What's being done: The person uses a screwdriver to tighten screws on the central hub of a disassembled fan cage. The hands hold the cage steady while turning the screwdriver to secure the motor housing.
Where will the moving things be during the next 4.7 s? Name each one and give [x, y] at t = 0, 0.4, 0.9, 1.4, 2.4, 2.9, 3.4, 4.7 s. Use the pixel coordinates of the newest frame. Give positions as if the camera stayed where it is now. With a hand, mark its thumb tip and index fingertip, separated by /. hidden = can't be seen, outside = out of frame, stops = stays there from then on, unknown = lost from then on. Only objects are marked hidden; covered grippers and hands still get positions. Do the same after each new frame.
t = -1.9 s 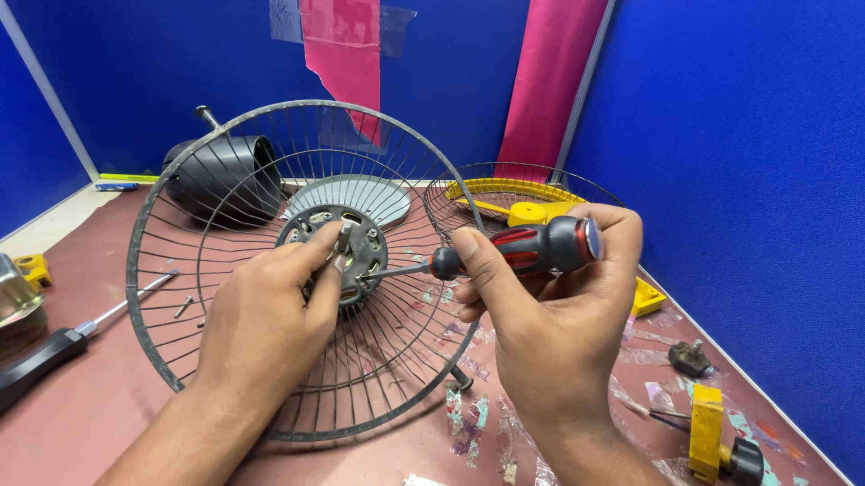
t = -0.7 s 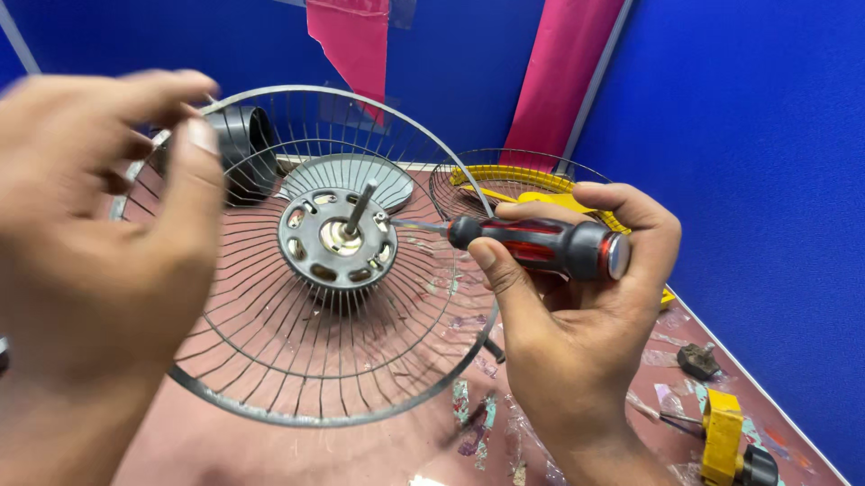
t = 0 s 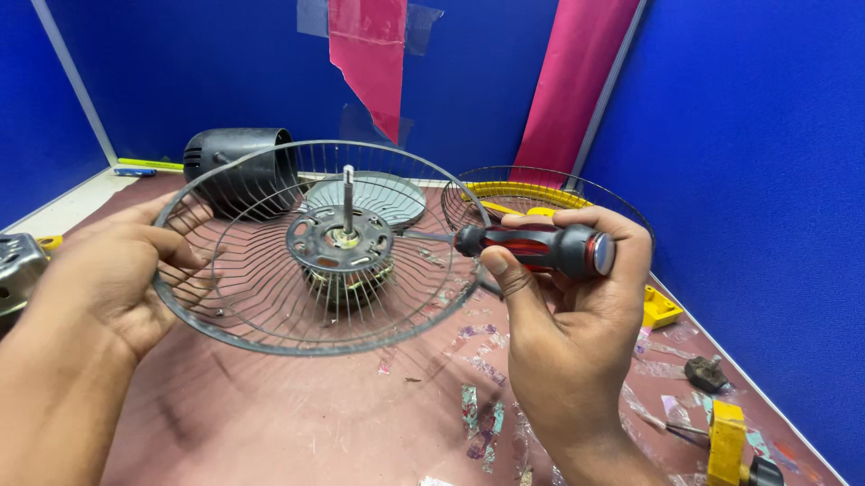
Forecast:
red and black screwdriver: [524, 247] [530, 235] [533, 231] [532, 235] [535, 234] [529, 240] [536, 238] [521, 254]
wire fan cage with motor: [338, 247] [351, 261] [351, 258] [337, 267] [330, 233] [339, 232] [355, 241] [365, 249]
left hand: [194, 246]/[215, 195] [196, 247]/[222, 156] [196, 241]/[215, 144] [173, 211]/[215, 145] [187, 225]/[184, 158] [208, 225]/[242, 170] [201, 251]/[251, 167] [218, 232]/[253, 156]
right hand: [490, 256]/[560, 216] [501, 236]/[577, 203] [505, 231]/[576, 204] [501, 235]/[587, 185] [508, 232]/[578, 183] [503, 241]/[575, 192] [510, 238]/[586, 189] [486, 262]/[567, 189]

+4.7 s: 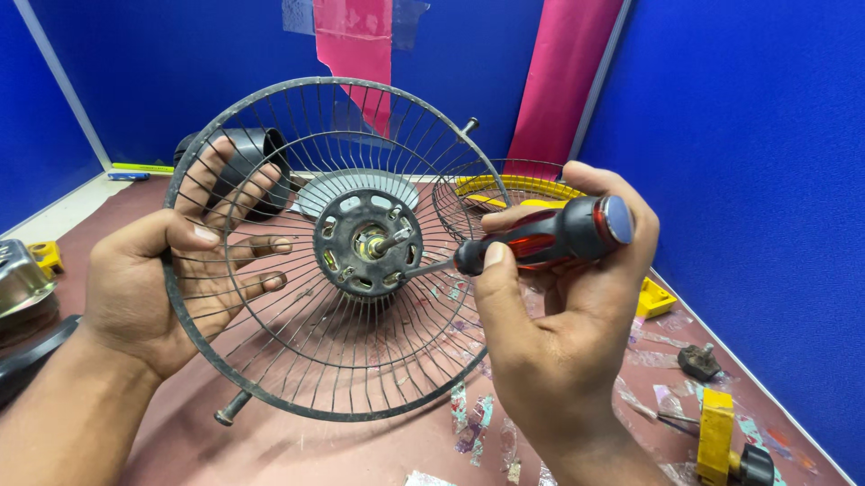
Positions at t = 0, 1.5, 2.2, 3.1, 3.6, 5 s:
red and black screwdriver: [530, 243] [545, 236] [540, 237] [547, 225] [538, 224] [542, 236]
right hand: [492, 253]/[577, 173] [510, 248]/[590, 176] [522, 231]/[584, 174] [544, 236]/[644, 142] [517, 235]/[619, 158] [548, 241]/[632, 153]

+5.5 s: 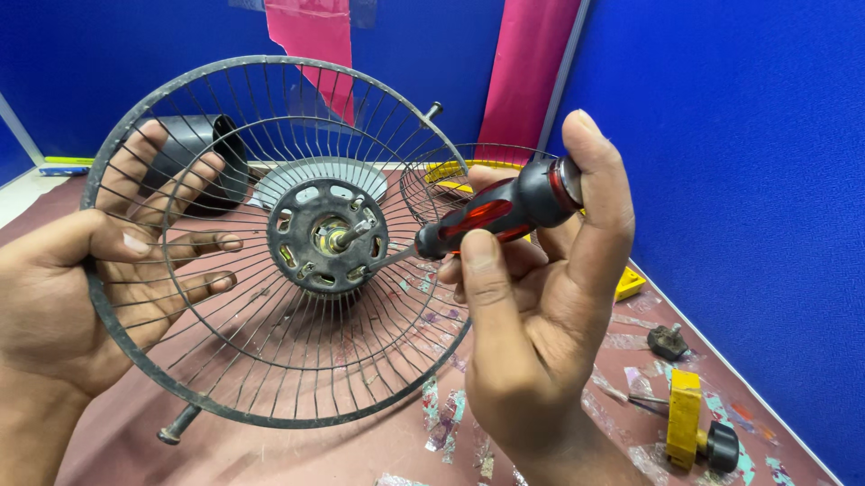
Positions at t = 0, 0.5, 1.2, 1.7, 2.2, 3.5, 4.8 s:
red and black screwdriver: [487, 220] [490, 218] [487, 213] [491, 207] [489, 204] [496, 204] [498, 216]
left hand: [138, 239]/[168, 138] [140, 238]/[169, 143] [117, 230]/[160, 129] [132, 240]/[169, 139] [140, 237]/[169, 136] stops
right hand: [481, 241]/[594, 133] [459, 232]/[607, 136] [484, 211]/[580, 145] [489, 210]/[603, 130] [468, 208]/[586, 135] [483, 216]/[588, 155] [528, 219]/[610, 144]

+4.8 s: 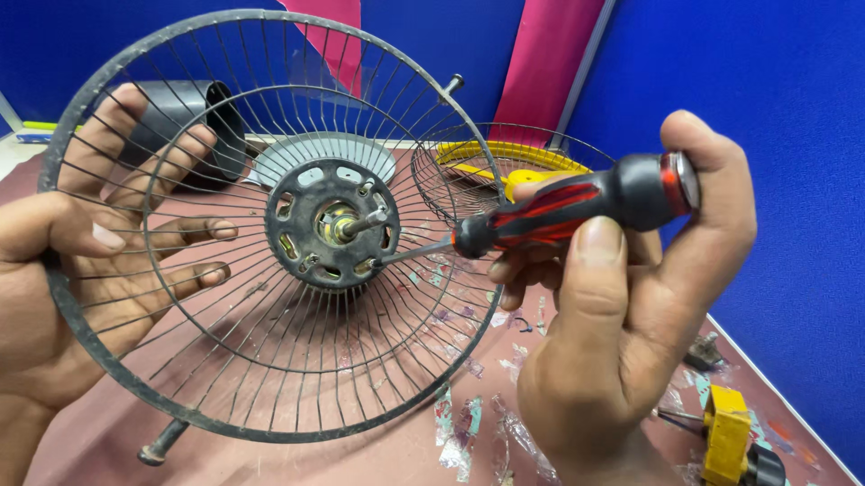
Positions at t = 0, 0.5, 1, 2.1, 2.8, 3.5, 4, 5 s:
red and black screwdriver: [557, 213] [562, 212] [556, 216] [557, 207] [571, 205] [552, 211] [542, 228] [537, 239]
left hand: [118, 228]/[152, 105] [116, 224]/[155, 100] [111, 223]/[162, 110] [122, 190]/[136, 94] [137, 247]/[150, 96] [115, 210]/[105, 88] [338, 225]/[352, 190] [346, 280]/[344, 221]
right hand: [602, 220]/[709, 128] [601, 221]/[738, 124] [572, 219]/[705, 134] [562, 202]/[705, 132] [542, 208]/[722, 115] [477, 224]/[678, 136] [480, 229]/[668, 153] [501, 239]/[686, 144]

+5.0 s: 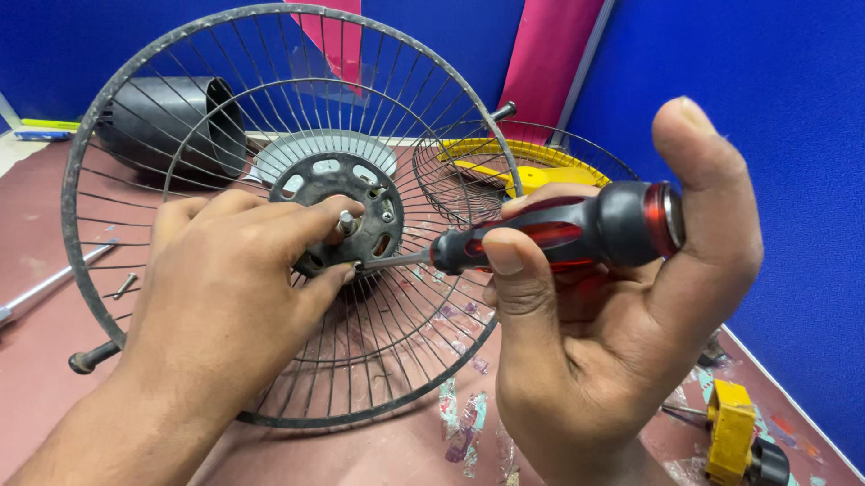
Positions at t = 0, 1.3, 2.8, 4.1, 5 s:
red and black screwdriver: [538, 239] [531, 223] [514, 224] [511, 210] [512, 212]
wire fan cage with motor: [331, 217] [337, 211] [335, 207] [343, 204] [342, 206]
left hand: [344, 276]/[341, 215] [363, 278]/[359, 206] [377, 272]/[358, 200] [376, 266]/[359, 194] [374, 275]/[363, 195]
right hand: [500, 238]/[698, 140] [493, 247]/[664, 151] [473, 247]/[643, 140] [511, 246]/[629, 147] [498, 253]/[623, 158]

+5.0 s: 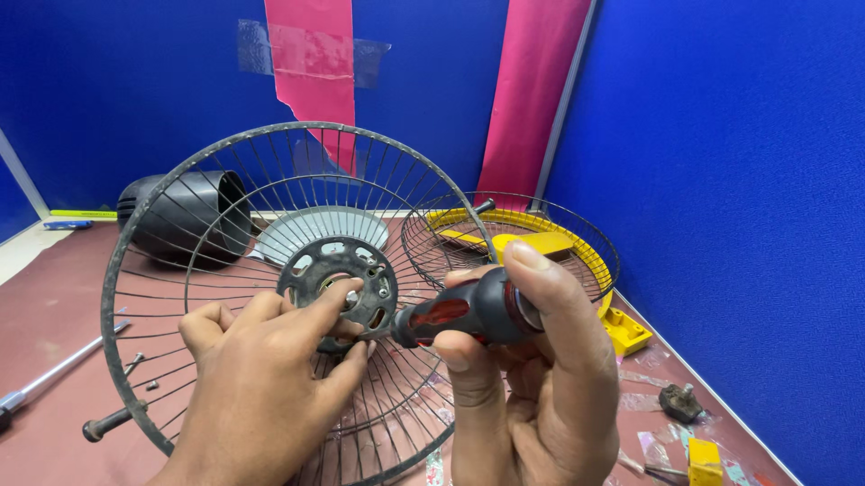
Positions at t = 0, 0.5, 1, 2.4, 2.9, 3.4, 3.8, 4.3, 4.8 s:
red and black screwdriver: [453, 315] [445, 326] [451, 325] [466, 314] [469, 314] [455, 341] [454, 340] [462, 329] [477, 326]
left hand: [363, 355]/[352, 285] [362, 354]/[353, 285] [361, 356]/[348, 284] [357, 356]/[344, 290] [288, 305]/[291, 267] [300, 348]/[305, 324] [306, 359]/[292, 316] [330, 311]/[341, 289] [350, 310]/[352, 284]
right hand: [442, 347]/[529, 270] [458, 357]/[533, 249] [461, 357]/[529, 258] [450, 335]/[547, 250] [464, 340]/[543, 253] [395, 379]/[527, 272] [400, 378]/[511, 289] [411, 356]/[528, 250] [428, 348]/[543, 248]

